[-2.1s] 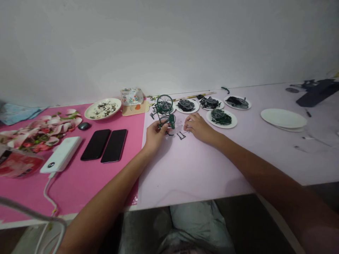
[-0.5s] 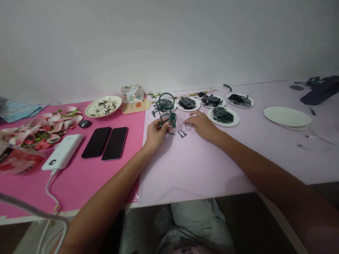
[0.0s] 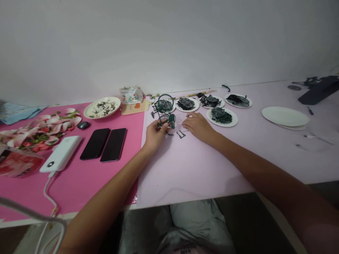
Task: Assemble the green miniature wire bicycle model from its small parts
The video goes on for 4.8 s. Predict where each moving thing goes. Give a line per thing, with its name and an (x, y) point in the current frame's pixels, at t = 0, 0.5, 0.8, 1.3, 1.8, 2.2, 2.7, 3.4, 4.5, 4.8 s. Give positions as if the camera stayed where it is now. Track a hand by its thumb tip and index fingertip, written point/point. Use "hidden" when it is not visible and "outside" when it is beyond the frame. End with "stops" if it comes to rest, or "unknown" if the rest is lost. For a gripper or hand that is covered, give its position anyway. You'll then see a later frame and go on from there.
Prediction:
green miniature bicycle model: (166, 114) (165, 114) (162, 113) (160, 111) (159, 111) (160, 111) (162, 112) stops
left hand: (170, 122)/(167, 121) (170, 122)/(166, 121) (167, 120)/(163, 119) (165, 118)/(162, 119) (165, 118)/(160, 118) (165, 119)/(161, 119) (167, 119)/(163, 119) stops
right hand: (183, 125)/(181, 128) (185, 122)/(182, 125) (185, 123)/(182, 126) (185, 127)/(185, 129) (186, 126)/(186, 129) (188, 130)/(187, 131) (188, 126)/(188, 130) (194, 122)/(191, 122) (193, 124)/(192, 128) (192, 126)/(186, 123)

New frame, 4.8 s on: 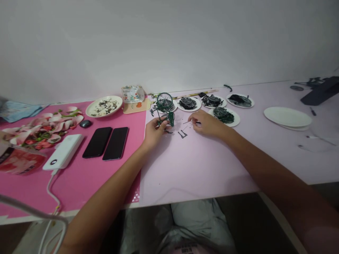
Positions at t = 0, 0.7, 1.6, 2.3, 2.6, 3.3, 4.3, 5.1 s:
left hand: (169, 120)/(166, 120) (168, 121)/(167, 119) (169, 120)/(166, 120) (170, 121)/(168, 120) (172, 119)/(169, 119) (175, 121)/(171, 120) (177, 121)/(173, 119) (178, 121)/(172, 118)
right hand: (193, 126)/(187, 123) (188, 123)/(188, 115) (189, 122)/(190, 113) (178, 129)/(182, 119) (178, 130)/(182, 120) (177, 131)/(180, 120) (177, 132)/(177, 124) (177, 130)/(176, 125)

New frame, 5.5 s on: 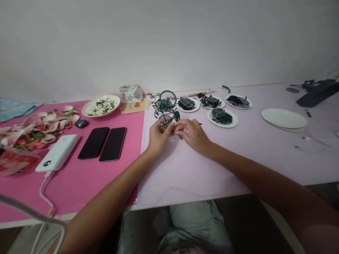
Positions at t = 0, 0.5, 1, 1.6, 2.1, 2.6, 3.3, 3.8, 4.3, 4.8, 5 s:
left hand: (177, 123)/(171, 119) (177, 122)/(171, 119) (177, 123)/(172, 121) (180, 129)/(170, 120) (177, 126)/(166, 119) (176, 126)/(166, 118) stops
right hand: (177, 131)/(173, 126) (178, 129)/(177, 124) (179, 128)/(183, 121) (179, 126)/(185, 118) (194, 113)/(190, 110) (186, 125)/(183, 120) (186, 120)/(186, 113) (182, 123)/(185, 120) (188, 124)/(187, 123) (186, 126)/(184, 129) (185, 126)/(183, 129)

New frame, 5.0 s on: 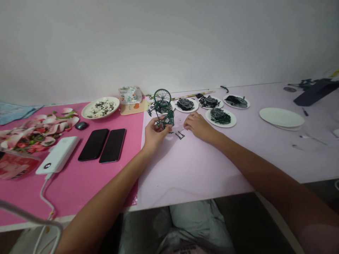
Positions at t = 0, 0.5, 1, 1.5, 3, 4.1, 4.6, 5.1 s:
right hand: (184, 127)/(183, 129) (198, 107)/(196, 107) (179, 124)/(179, 126) (178, 126)/(178, 128) (188, 128)/(184, 127) (189, 124)/(187, 124) (188, 120)/(186, 122) (186, 124)/(179, 124)

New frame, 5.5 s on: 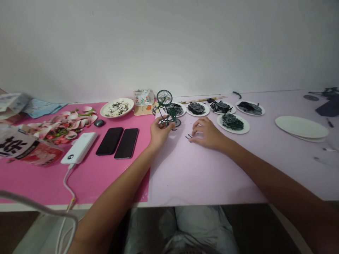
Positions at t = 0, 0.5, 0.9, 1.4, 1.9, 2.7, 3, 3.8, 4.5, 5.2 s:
green miniature bicycle model: (166, 110) (167, 111) (165, 110) (165, 109) (168, 111) (173, 112) (176, 113) (180, 116) (180, 117) (184, 119)
small black-handled screwdriver: (203, 126) (203, 126) (203, 126) (203, 126) (202, 127) (200, 126) (197, 130) (195, 130) (195, 132) (197, 132)
left hand: (177, 123)/(167, 117) (178, 122)/(169, 117) (176, 121)/(167, 116) (173, 121)/(164, 114) (177, 124)/(169, 118) (182, 126)/(173, 119) (186, 128)/(178, 120) (189, 131)/(181, 123) (188, 132)/(182, 123) (192, 134)/(185, 124)
right hand: (189, 140)/(192, 139) (189, 142)/(188, 140) (200, 121)/(197, 121) (203, 125)/(204, 127) (202, 128)/(203, 131) (195, 126)/(193, 128) (190, 131)/(191, 132) (190, 131)/(190, 130) (190, 133)/(190, 133) (191, 131)/(199, 138)

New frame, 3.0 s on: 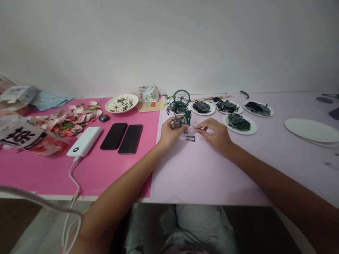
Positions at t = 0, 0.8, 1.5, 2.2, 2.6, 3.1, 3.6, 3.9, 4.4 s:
green miniature bicycle model: (181, 111) (185, 114) (185, 115) (189, 117) (187, 116) (185, 115) (186, 115) stops
left hand: (190, 127)/(182, 118) (193, 130)/(186, 121) (192, 130)/(186, 121) (196, 133)/(190, 123) (193, 132)/(188, 122) stops
right hand: (194, 130)/(195, 131) (195, 129)/(194, 128) (194, 132)/(194, 132) (195, 130)/(203, 138) (194, 129)/(198, 132) (195, 130)/(194, 131) (196, 132)/(193, 133) (195, 132)/(195, 133) (197, 130)/(198, 133)

